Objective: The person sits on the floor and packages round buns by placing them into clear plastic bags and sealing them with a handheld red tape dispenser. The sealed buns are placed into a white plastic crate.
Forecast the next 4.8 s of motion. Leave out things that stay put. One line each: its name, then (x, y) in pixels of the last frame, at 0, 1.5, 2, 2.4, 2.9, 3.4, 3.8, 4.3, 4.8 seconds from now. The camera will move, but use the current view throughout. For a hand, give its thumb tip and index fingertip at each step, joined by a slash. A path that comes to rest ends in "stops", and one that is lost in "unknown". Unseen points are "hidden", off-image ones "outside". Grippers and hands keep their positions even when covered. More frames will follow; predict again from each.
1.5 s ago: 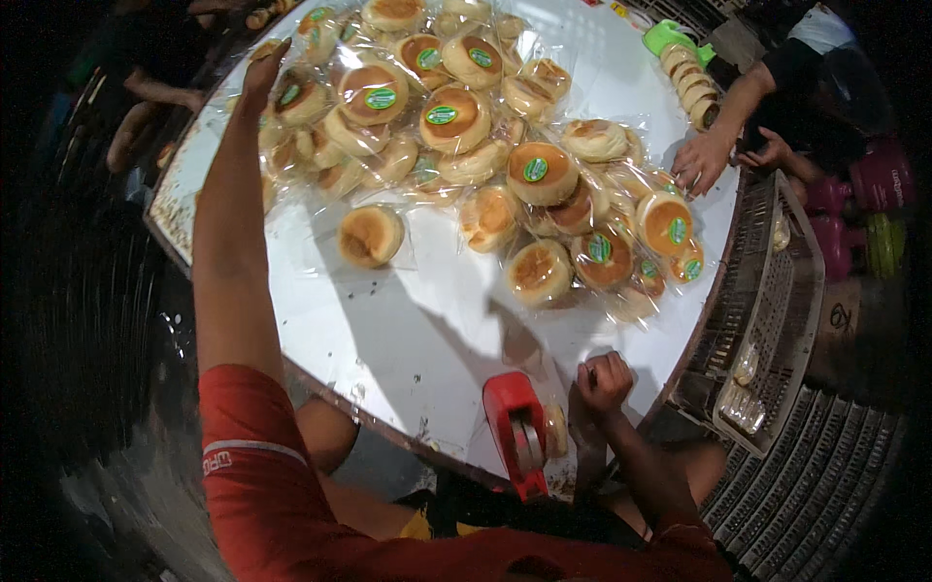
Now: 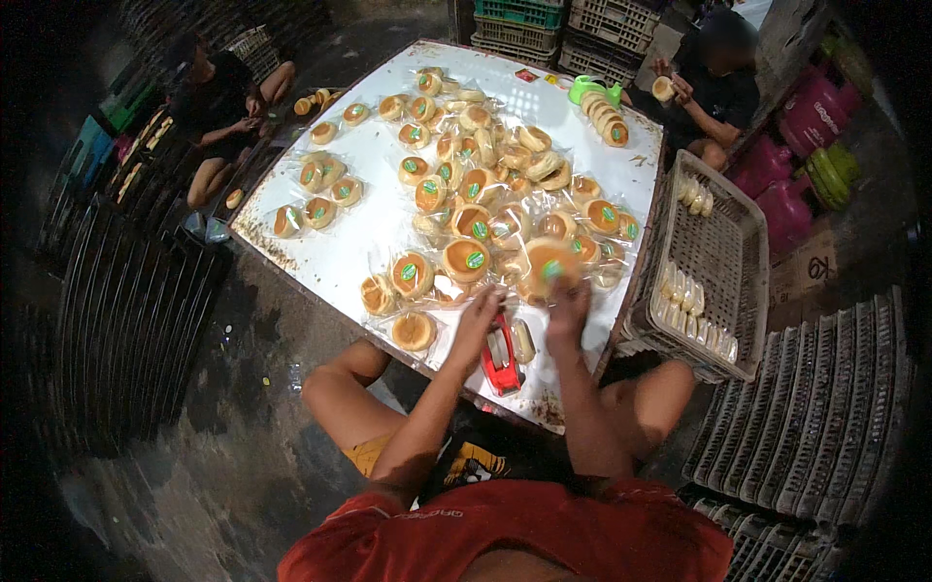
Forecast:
bagged round bun with green label: (550, 268) (502, 385) (508, 386) (512, 384) (508, 378) (509, 368) (479, 371) (470, 381) (486, 374)
left hand: (495, 299)/(497, 292) (497, 345)/(495, 342) (494, 338)/(504, 334) (498, 342)/(500, 337) (508, 361)/(500, 339) (501, 352)/(495, 346) (466, 362)/(452, 346) (459, 367)/(451, 356) (476, 372)/(466, 359)
right hand: (558, 280)/(563, 272) (514, 360)/(506, 355) (518, 354)/(514, 354) (520, 353)/(513, 353) (524, 354)/(519, 344) (520, 349)/(520, 346) (529, 355)/(532, 357) (513, 392)/(516, 393) (511, 377)/(512, 355)

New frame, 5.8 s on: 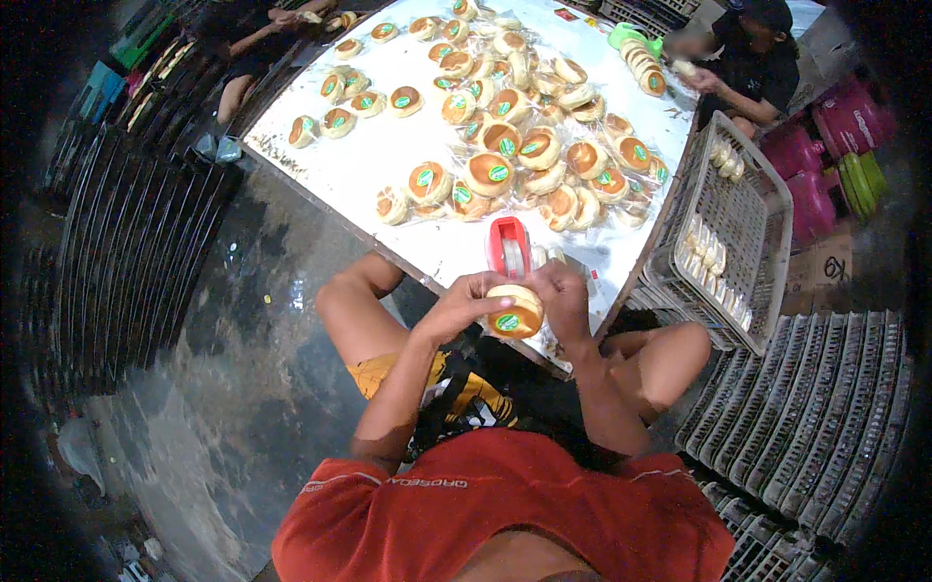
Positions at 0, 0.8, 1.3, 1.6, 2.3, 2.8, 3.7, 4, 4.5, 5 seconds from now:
bagged round bun with green label: (514, 311) (514, 302) (523, 307) (524, 309) (526, 294) (479, 285) (548, 267) (580, 261) stops
bagged round bun with green label: (392, 205) (392, 205) (392, 205) (392, 205) (392, 205) (392, 205) (392, 205) (395, 206) (529, 258) (519, 310)
left hand: (505, 297)/(515, 276) (502, 266)/(515, 268) (520, 264)/(521, 254) (527, 276)/(528, 260) (517, 269)/(514, 275) (468, 273)/(461, 261) (505, 255)/(491, 237) (397, 202)/(380, 209) (515, 281)/(489, 236) (525, 285)/(529, 276)
right hand: (533, 274)/(531, 282) (529, 285)/(523, 275) (535, 278)/(531, 272) (539, 273)/(538, 261) (538, 271)/(534, 275) (518, 303)/(525, 315) (567, 259)/(567, 244) (578, 250)/(591, 244) (531, 267)/(534, 242) (553, 267)/(549, 275)

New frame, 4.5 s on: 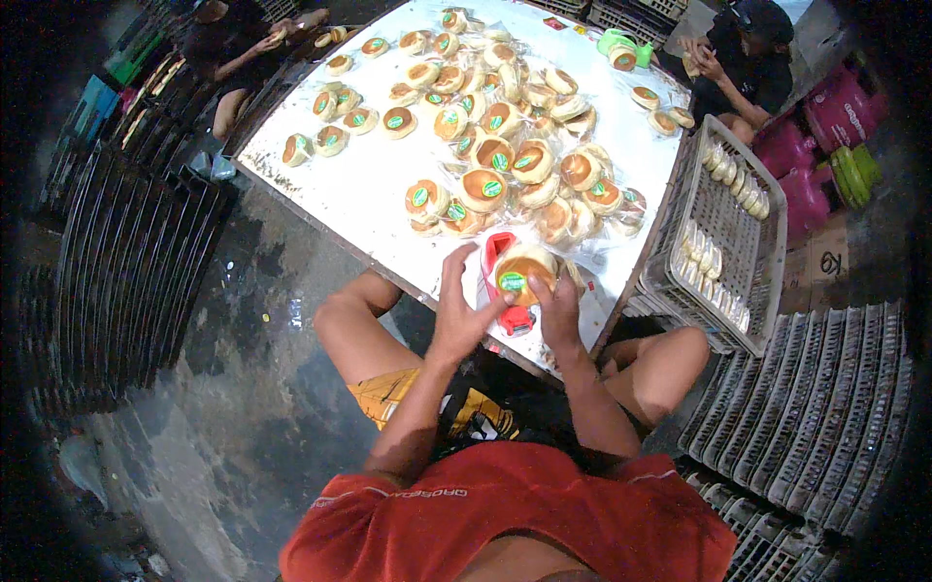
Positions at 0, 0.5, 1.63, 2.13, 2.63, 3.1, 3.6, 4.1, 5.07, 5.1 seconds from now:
bagged round bun with green label: (524, 275) (517, 327) (524, 326) (526, 318) (523, 303) (482, 296) (507, 315) (553, 287) (587, 280) (587, 280)
bagged round bun with green label: (425, 199) (425, 199) (425, 199) (425, 199) (425, 199) (425, 199) (425, 199) (425, 199) (511, 332) (511, 333)
left hand: (511, 296)/(484, 253) (522, 300)/(526, 290) (520, 286)/(521, 280) (527, 294)/(519, 276) (513, 277)/(511, 285) (464, 283)/(457, 271) (495, 299)/(493, 282) (539, 284)/(535, 265) (490, 281)/(505, 297) (485, 276)/(505, 294)
right hand: (527, 282)/(529, 256) (549, 280)/(545, 288) (536, 288)/(536, 292) (537, 282)/(533, 281) (537, 280)/(535, 285) (514, 314)/(522, 323) (517, 309)/(520, 295) (555, 287)/(568, 261) (532, 281)/(524, 291) (535, 280)/(524, 293)

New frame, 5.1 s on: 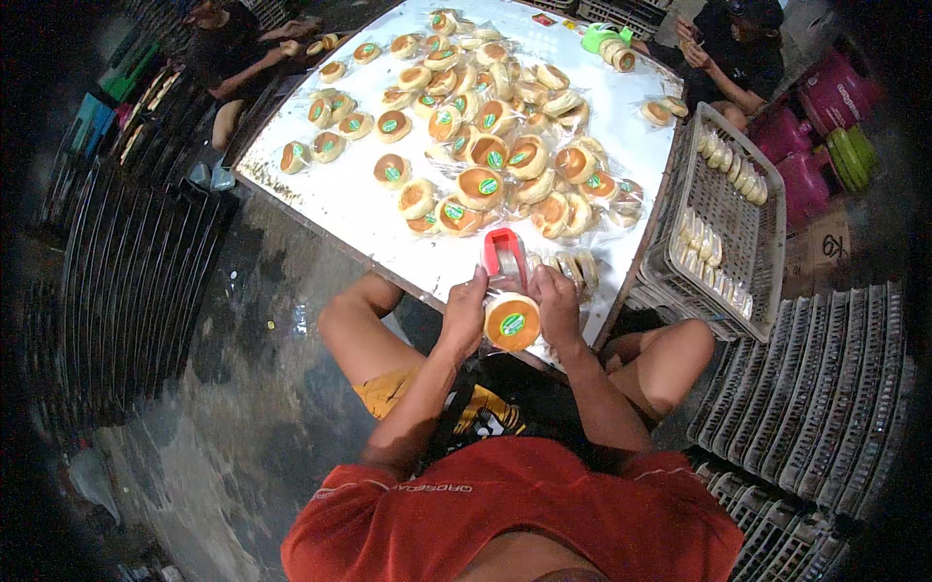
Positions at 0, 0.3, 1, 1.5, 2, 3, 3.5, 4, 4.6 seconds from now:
bagged round bun with green label: (511, 322) (511, 307) (518, 314) (518, 304) (521, 287) (505, 290) (591, 258) (596, 262) (603, 268)
bagged round bun with green label: (479, 186) (479, 186) (479, 186) (479, 186) (479, 186) (479, 186) (467, 182) (512, 283) (516, 317)
left hand: (484, 266)/(506, 284) (497, 259)/(503, 244) (523, 277)/(524, 266) (520, 280)/(514, 266) (499, 270)/(495, 267) (493, 276)/(487, 265) (459, 182)/(439, 191) (508, 271)/(512, 253) (506, 272)/(523, 281)
right hand: (535, 270)/(525, 283) (525, 287)/(517, 281) (535, 277)/(536, 271) (536, 278)/(534, 278) (537, 268)/(536, 276) (524, 293)/(526, 276) (584, 250)/(599, 239) (536, 258)/(533, 250) (534, 272)/(524, 283)

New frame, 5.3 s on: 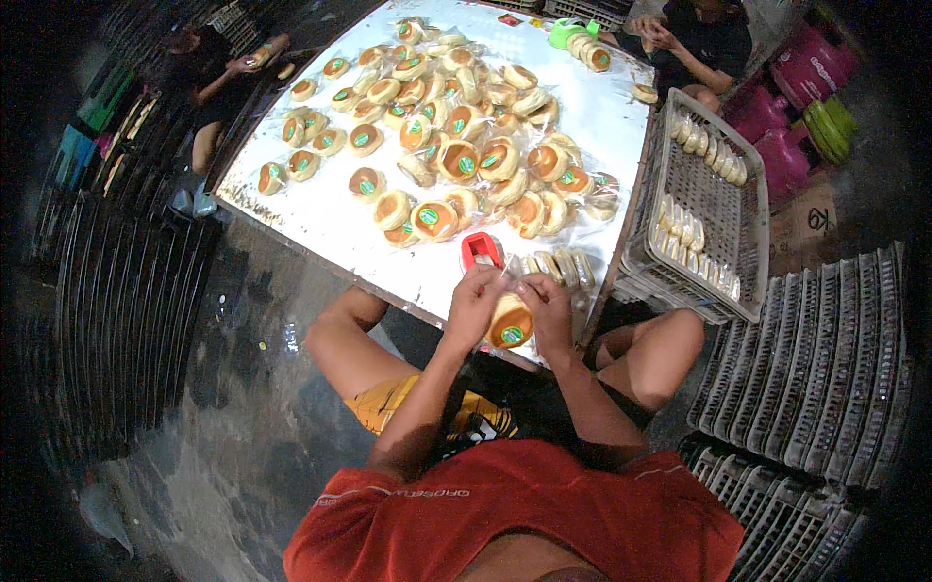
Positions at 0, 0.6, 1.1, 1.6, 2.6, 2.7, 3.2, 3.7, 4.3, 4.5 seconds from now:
bagged round bun with green label: (548, 266) (548, 266) (548, 266) (548, 266) (548, 266) (548, 266) (675, 222) (700, 245) (708, 243) (708, 243)
bagged round bun with green label: (565, 266) (565, 266) (565, 266) (565, 266) (565, 266) (565, 266) (685, 228) (710, 250) stops
bagged round bun with green label: (581, 268) (581, 268) (581, 268) (581, 268) (581, 268) (581, 268) (699, 232) (721, 253) stops
bagged round bun with green label: (582, 268) (582, 268) (582, 268) (582, 268) hidden hidden (714, 234) (730, 257) stops
bagged round bun with green label: (510, 323) (508, 317) (504, 307) (462, 303) hidden hidden (727, 238) (738, 260) stops
bagged round bun with green label: (572, 182) (572, 182) (572, 182) (572, 182) (572, 182) (572, 182) (572, 182) (572, 182) (589, 198) (586, 252)
left hand: (506, 280)/(506, 269) (512, 293)/(502, 275) (490, 280)/(487, 282) (449, 291)/(443, 282) (561, 304)/(542, 245) (560, 301)/(540, 243) (679, 251)/(691, 201) (709, 269)/(712, 230) (610, 201)/(594, 194) (603, 238)/(576, 212)
right hand: (523, 287)/(519, 289) (523, 284)/(519, 284) (514, 280)/(514, 282) (507, 337)/(520, 341) (580, 265)/(599, 240) (574, 280)/(581, 234) (696, 261)/(709, 215) (723, 237)/(725, 232) (608, 236)/(627, 208) (598, 254)/(601, 234)

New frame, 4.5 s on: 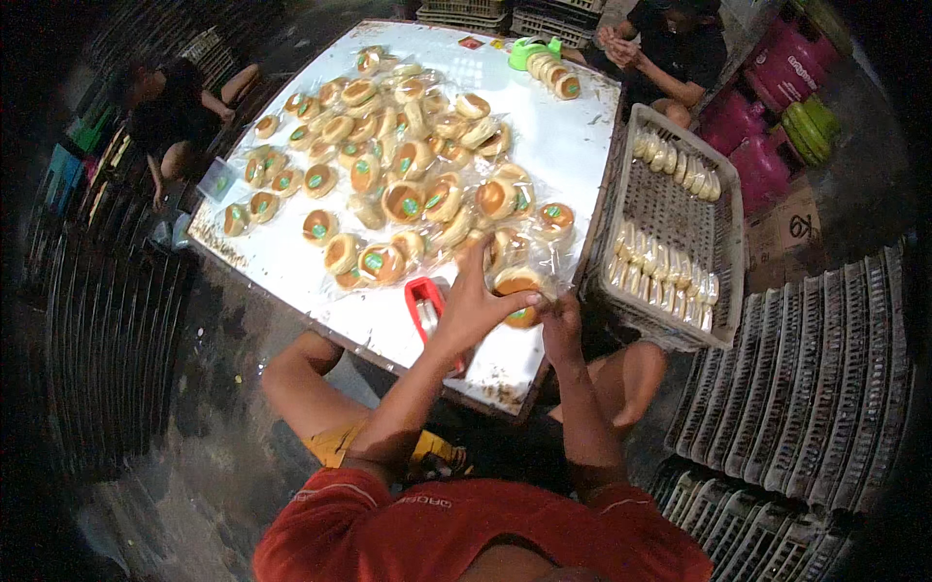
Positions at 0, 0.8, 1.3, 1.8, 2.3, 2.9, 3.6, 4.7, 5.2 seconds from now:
bagged round bun with green label: (521, 297) (451, 376) (434, 375) (451, 377) (452, 370) (442, 362) (410, 365) (479, 311) hidden
bagged round bun with green label: (380, 263) (380, 263) (380, 263) (380, 263) (380, 263) (380, 263) (380, 263) (371, 288) (411, 362)
left hand: (533, 284)/(507, 257) (444, 358)/(454, 354) (413, 342)/(430, 340) (443, 343)/(442, 330) (445, 348)/(433, 322) (423, 339)/(425, 338) (390, 358)/(388, 348) (375, 280)/(366, 278) (405, 349)/(407, 329)
right hand: (536, 297)/(541, 274) (476, 311)/(474, 335) (443, 363)/(442, 346) (463, 339)/(458, 333) (460, 336)/(457, 327) (454, 331)/(455, 334) (442, 370)/(443, 360) (477, 310)/(484, 296) (430, 323)/(427, 315)

